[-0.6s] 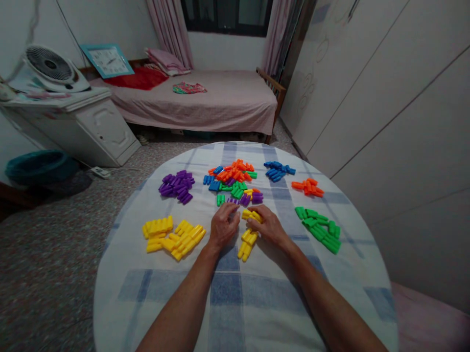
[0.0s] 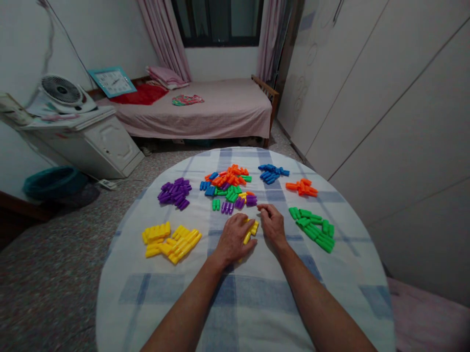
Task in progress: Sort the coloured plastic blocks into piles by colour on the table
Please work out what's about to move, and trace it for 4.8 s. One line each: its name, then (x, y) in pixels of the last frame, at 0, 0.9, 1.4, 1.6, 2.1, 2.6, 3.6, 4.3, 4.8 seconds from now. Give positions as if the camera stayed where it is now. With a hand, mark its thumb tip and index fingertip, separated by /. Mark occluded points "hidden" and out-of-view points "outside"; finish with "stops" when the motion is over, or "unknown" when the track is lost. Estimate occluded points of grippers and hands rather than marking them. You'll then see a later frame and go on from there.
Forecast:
bunch of yellow blocks: (248, 237) (244, 246) (242, 248) (224, 234) (181, 224) stops
yellow block: (254, 227) (245, 224) hidden hidden hidden hidden hidden hidden hidden
small yellow block: (243, 196) (243, 196) (243, 196) (243, 196) (243, 196) (226, 203) (188, 219) hidden hidden
bunch of purple blocks: (229, 206) (229, 206) (229, 206) (229, 206) (229, 206) (229, 206) (229, 206) (237, 208) (242, 210)
left hand: (256, 242)/(256, 222) (247, 229)/(246, 223) (244, 253)/(245, 242) (224, 233)/(223, 222) (188, 220)/(183, 214) (248, 206)/(250, 196) (190, 220)/(189, 213) (243, 211)/(238, 205) (242, 212)/(242, 207)
right hand: (263, 210)/(257, 209) (263, 211)/(257, 209) (263, 212)/(256, 210) (263, 212)/(256, 210) (263, 212)/(256, 210) (263, 212)/(256, 210) (262, 212)/(255, 210) (265, 210)/(258, 208) (280, 207)/(280, 199)

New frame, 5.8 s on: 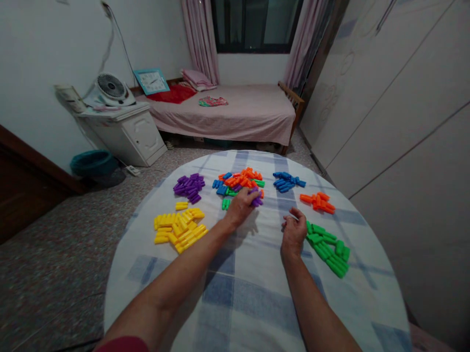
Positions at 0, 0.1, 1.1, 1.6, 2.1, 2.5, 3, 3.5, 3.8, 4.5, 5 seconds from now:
purple block: (257, 200) (224, 185) hidden hidden hidden hidden hidden hidden hidden hidden hidden
bunch of purple blocks: (254, 196) (221, 180) (205, 180) (198, 179) (198, 179) (198, 179) hidden hidden hidden hidden hidden
bunch of green blocks: (244, 197) (244, 197) (244, 197) (244, 197) (244, 197) (244, 197) (241, 195) hidden hidden hidden (309, 228)
left hand: (254, 202)/(260, 194) (224, 188)/(228, 182) (213, 190)/(214, 187) (229, 195)/(232, 192) (224, 205)/(224, 197) (223, 208)/(223, 197) (223, 206)/(222, 196) (224, 205)/(224, 196) (225, 206)/(224, 197) (222, 208)/(222, 197) (222, 204)/(221, 196)

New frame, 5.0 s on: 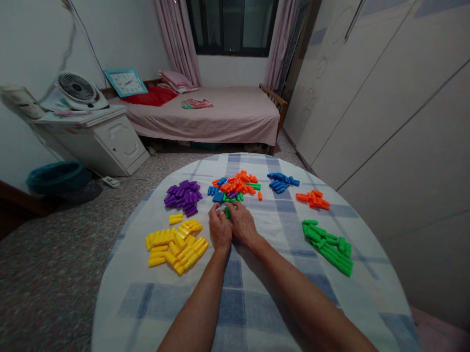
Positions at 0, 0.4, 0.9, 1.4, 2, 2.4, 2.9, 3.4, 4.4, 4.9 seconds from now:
green block: (240, 197) (240, 197) (239, 197) (244, 207) (297, 218) (302, 228) stops
small orange block: (260, 196) (260, 196) (260, 196) (260, 196) (260, 196) (260, 196) (260, 195) (273, 195) (298, 195) (305, 195)
left hand: (221, 212)/(219, 204) (223, 212)/(220, 204) (224, 212)/(222, 204) (225, 213)/(224, 205) (224, 211)/(226, 206) (225, 211)/(227, 206) (225, 211)/(227, 206) (225, 212)/(227, 206) (230, 215)/(231, 209) (233, 217)/(234, 211)
right hand: (226, 216)/(225, 206) (238, 214)/(238, 213) (237, 199)/(240, 193) (246, 211)/(245, 206) (300, 224)/(294, 213) (301, 231)/(300, 226) (259, 200)/(257, 189) (256, 199)/(255, 195) (300, 193)/(297, 188) (278, 191)/(274, 186)

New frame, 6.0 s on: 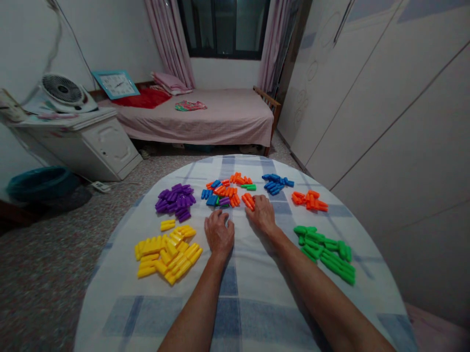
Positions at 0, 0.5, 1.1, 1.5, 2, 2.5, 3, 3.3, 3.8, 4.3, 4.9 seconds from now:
joined orange blocks: (249, 201) (244, 217) (245, 216) (238, 219) (286, 201) (297, 211) (302, 210) (301, 212) (307, 212) stops
left hand: (228, 222)/(229, 216) (236, 224)/(238, 208) (239, 222)/(236, 210) (233, 219)/(230, 208) (230, 219)/(231, 210) (230, 219)/(232, 211) (230, 221)/(233, 213) (230, 221)/(233, 213) (230, 221)/(233, 213) (221, 219)/(224, 209) (211, 219)/(207, 210)
right hand: (250, 207)/(252, 200) (251, 222)/(244, 211) (252, 218)/(245, 209) (239, 225)/(233, 215) (290, 204)/(286, 200) (294, 215)/(294, 206) (301, 212)/(300, 207) (298, 210)/(295, 208) (268, 195)/(267, 191) (219, 199)/(214, 188) (213, 209)/(213, 206)

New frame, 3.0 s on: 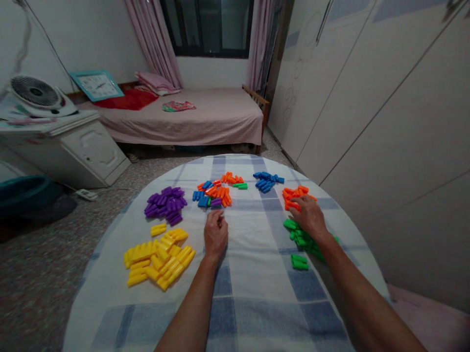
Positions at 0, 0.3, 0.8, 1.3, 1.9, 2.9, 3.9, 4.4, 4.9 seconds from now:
bunch of blue blocks: (203, 201) (203, 201) (203, 201) (203, 201) (202, 208) (218, 182) (254, 172) stops
left hand: (222, 220)/(225, 212) (222, 220)/(225, 212) (222, 221)/(225, 213) (213, 219)/(215, 209) (202, 220)/(198, 211) (202, 220)/(197, 210) (207, 219)/(207, 210) stops
right hand: (291, 207)/(290, 202) (288, 206)/(286, 203) (260, 192)/(258, 189) (210, 199)/(205, 189) (204, 210)/(205, 207) (220, 187)/(218, 183) (255, 180)/(252, 181) (214, 192)/(209, 183) (210, 193)/(206, 188)

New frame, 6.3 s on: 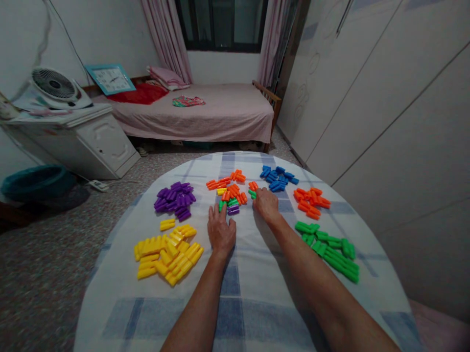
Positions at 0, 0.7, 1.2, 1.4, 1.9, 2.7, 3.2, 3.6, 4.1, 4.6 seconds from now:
long green block: (253, 195) (285, 232) (291, 234) stops
purple block: (234, 210) (234, 210) hidden hidden hidden (254, 226) (214, 208) (180, 194) hidden hidden
left hand: (230, 220)/(229, 205) (231, 220)/(227, 205) (223, 220)/(219, 204) (222, 217)/(218, 203) (221, 215)/(219, 204) (255, 231)/(260, 225) (234, 217)/(239, 211) (183, 196)/(184, 192) (197, 197)/(199, 191) (237, 210)/(239, 206)
right hand: (258, 198)/(258, 195) (293, 233)/(286, 231) (227, 213)/(222, 204) (224, 210)/(222, 208) (229, 218)/(228, 218) (281, 250)/(278, 248) (287, 251)/(282, 246) stops

